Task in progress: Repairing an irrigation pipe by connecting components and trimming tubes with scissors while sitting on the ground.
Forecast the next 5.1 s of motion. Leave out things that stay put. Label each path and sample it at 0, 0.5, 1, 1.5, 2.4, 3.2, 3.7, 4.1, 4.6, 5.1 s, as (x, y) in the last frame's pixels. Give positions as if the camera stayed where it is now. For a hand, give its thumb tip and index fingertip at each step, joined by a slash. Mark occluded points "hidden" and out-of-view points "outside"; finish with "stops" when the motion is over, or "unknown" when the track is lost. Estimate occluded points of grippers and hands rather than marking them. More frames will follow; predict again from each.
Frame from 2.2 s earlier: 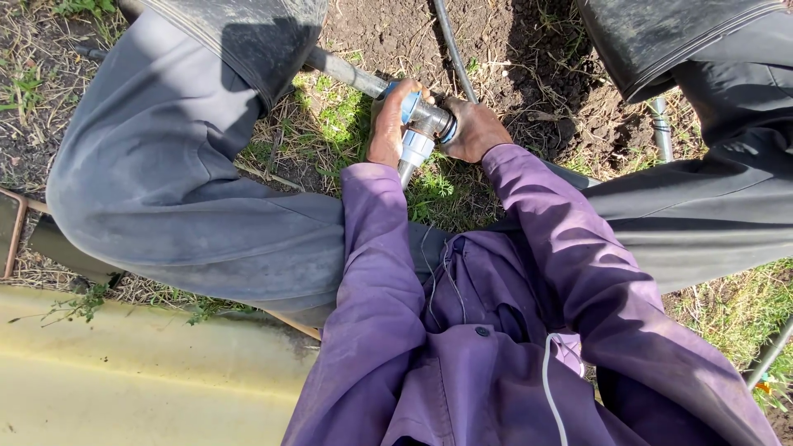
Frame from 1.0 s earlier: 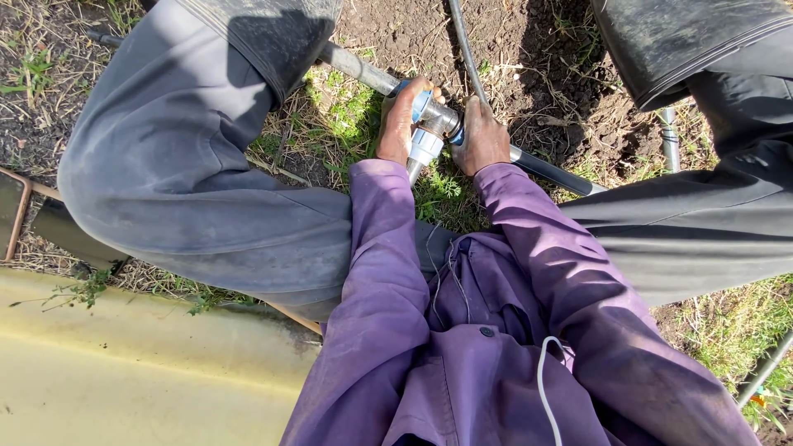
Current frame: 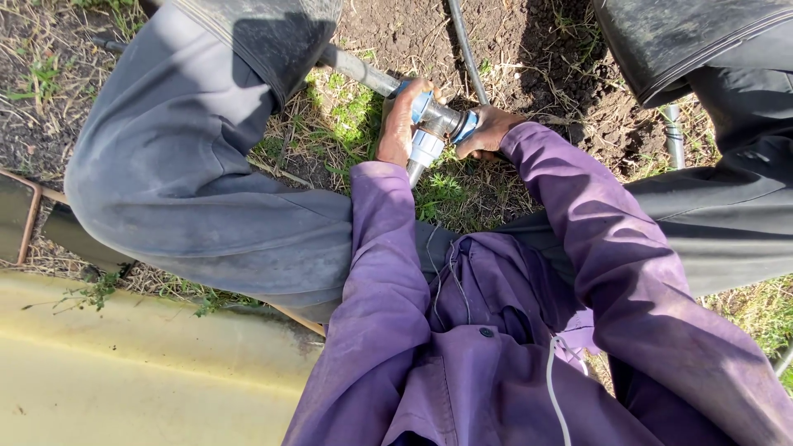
left hand: (428, 83)/(430, 84) (416, 81)/(404, 88) (407, 87)/(410, 93) (413, 91)/(415, 96) (415, 93)/(416, 95) (415, 91)/(414, 96) (418, 90)/(415, 93) stops
right hand: (461, 159)/(463, 141) (451, 155)/(467, 107) (448, 159)/(464, 112) (449, 156)/(464, 118) (447, 157)/(465, 111) (445, 156)/(463, 111) stops

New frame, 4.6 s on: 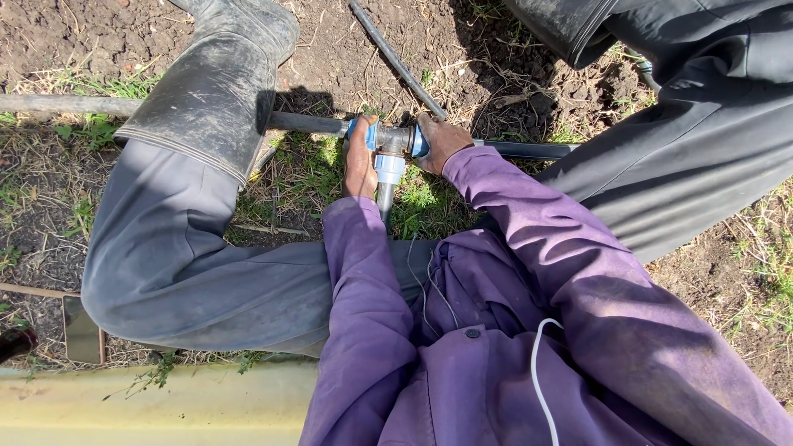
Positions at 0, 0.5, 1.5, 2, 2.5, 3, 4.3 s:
left hand: (370, 120)/(374, 120) (368, 122)/(372, 122) (369, 116)/(376, 121) (374, 120)/(374, 130) (374, 126)/(376, 130) (372, 122)/(372, 124) (372, 119)/(354, 133)
right hand: (420, 166)/(425, 128) (420, 166)/(424, 127) (415, 167)/(406, 147) (420, 173)/(411, 132) (418, 167)/(414, 121) (420, 168)/(416, 132) (402, 131)/(414, 104)

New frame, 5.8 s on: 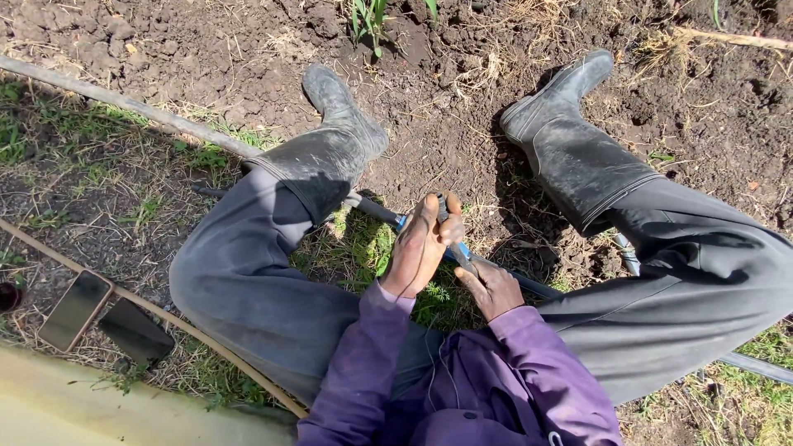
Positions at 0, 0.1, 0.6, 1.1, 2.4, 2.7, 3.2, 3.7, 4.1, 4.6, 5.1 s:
short thin black tube: (461, 254) (464, 253) (463, 246) (468, 253) (517, 265) (518, 267) (501, 270) (516, 274) (551, 273) (512, 285) (492, 277)
scissors with gray and blue handles: hidden hidden hidden hidden hidden hidden hidden hidden (177, 314) (177, 314) (193, 316)
left hand: (424, 199)/(454, 211) (430, 196)/(459, 209) (428, 199)/(461, 205) (417, 197)/(442, 221) (436, 256)/(435, 233) (432, 260)/(437, 229) (440, 254)/(440, 234) (451, 264)/(444, 285) (493, 274)/(500, 251) (462, 267)/(470, 252) (213, 324)/(190, 305)
right hand: (458, 273)/(466, 274) (461, 269)/(471, 270) (456, 248)/(458, 251) (448, 248)/(455, 242) (471, 266)/(492, 254) (471, 267)/(492, 254) (464, 266)/(482, 262) (463, 286)/(486, 269) (494, 296)/(517, 274) (477, 294)/(491, 278) (469, 286)/(486, 280)

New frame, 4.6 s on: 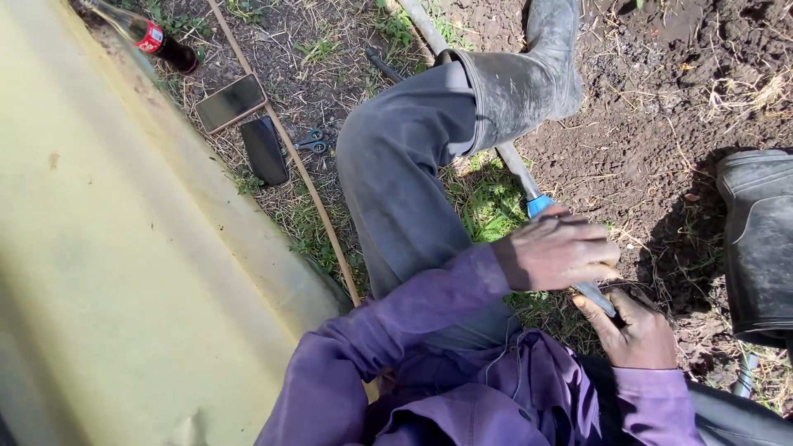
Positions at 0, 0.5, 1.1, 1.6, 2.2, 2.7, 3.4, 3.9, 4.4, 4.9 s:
short thin black tube: (623, 322) (605, 301) (601, 301) (605, 316) (682, 298) (695, 160) (736, 185) (736, 204) (658, 356) (665, 348)
scissors with gray and blue handles: (309, 144) (309, 153) (318, 147) (282, 106) (607, 232) (587, 225) (622, 239) (635, 266) (591, 320) (569, 316)
left hand: (599, 274)/(622, 266) (315, 170)/(308, 142) (323, 161)/(311, 126) (300, 95)/(290, 85) (634, 207)/(641, 200) (603, 228)/(626, 226) (620, 234)/(638, 237) (609, 259)/(593, 265) (594, 292)/(605, 281) (595, 295)/(607, 286)
right hand: (580, 306)/(602, 302) (576, 294)/(594, 300) (576, 296)/(591, 285) (581, 308)/(597, 320) (667, 288)/(671, 289) (660, 275)/(686, 284) (618, 274)/(661, 247) (652, 283)/(680, 282) (628, 339)/(605, 338) (583, 350)/(584, 339)

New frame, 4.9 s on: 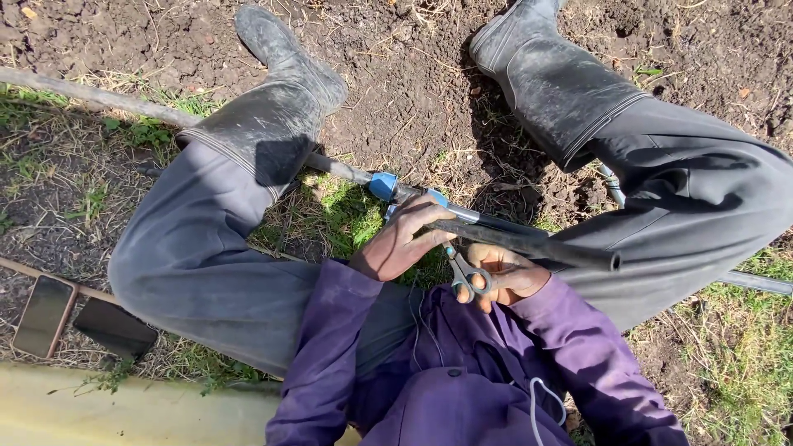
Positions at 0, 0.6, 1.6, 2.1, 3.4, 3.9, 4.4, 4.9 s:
short thin black tube: (520, 243) (374, 95) (445, 190) (408, 213) (437, 218) (434, 204) (445, 222) (435, 215)
scissors with gray and blue handles: (458, 265) (439, 261) (443, 255) (445, 251) (461, 236) (457, 226) (458, 242) (454, 238)
left hand: (451, 244)/(454, 229) (376, 171)/(409, 180) (415, 195)/(419, 177) (406, 193)/(428, 173) (447, 225)/(460, 220) (437, 212)/(438, 214) (448, 223)/(449, 226) (441, 218)/(439, 227)
right hand: (484, 283)/(482, 272) (457, 288)/(464, 284) (451, 294)/(455, 286) (451, 276)/(474, 267) (464, 262)/(502, 243) (466, 250)/(500, 238) (452, 269)/(485, 249) (458, 264)/(496, 254)

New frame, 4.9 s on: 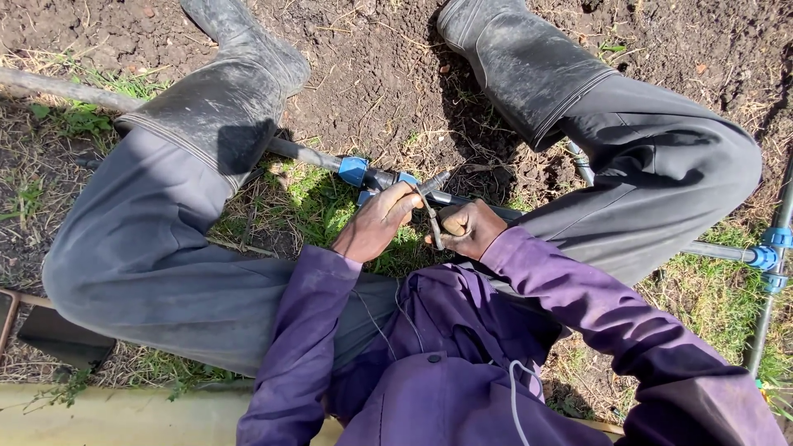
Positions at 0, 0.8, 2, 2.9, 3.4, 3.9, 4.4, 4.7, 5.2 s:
short thin black tube: (411, 195) (407, 197) (413, 189) (409, 190) (411, 204) (407, 197) (341, 186) (333, 185) (324, 167)
scissors with gray and blue handles: (431, 217) (427, 216) (431, 209) (431, 212) (429, 219) (431, 216) (432, 240) (415, 305) (413, 278)
left hand: (417, 197)/(416, 206) (413, 197)/(412, 210) (410, 192)/(415, 187) (406, 195)/(407, 196) (415, 212)/(411, 208) (415, 205)/(413, 203) (325, 143)/(351, 143) (268, 126)/(293, 118) (279, 127)/(312, 114)
right hand: (436, 243)/(475, 231) (428, 245)/(470, 233) (431, 234)/(465, 216) (436, 235)/(467, 223) (428, 249)/(456, 219) (427, 245)/(470, 224) (429, 277)/(453, 255) (426, 352)/(447, 316) (419, 324)/(423, 308)

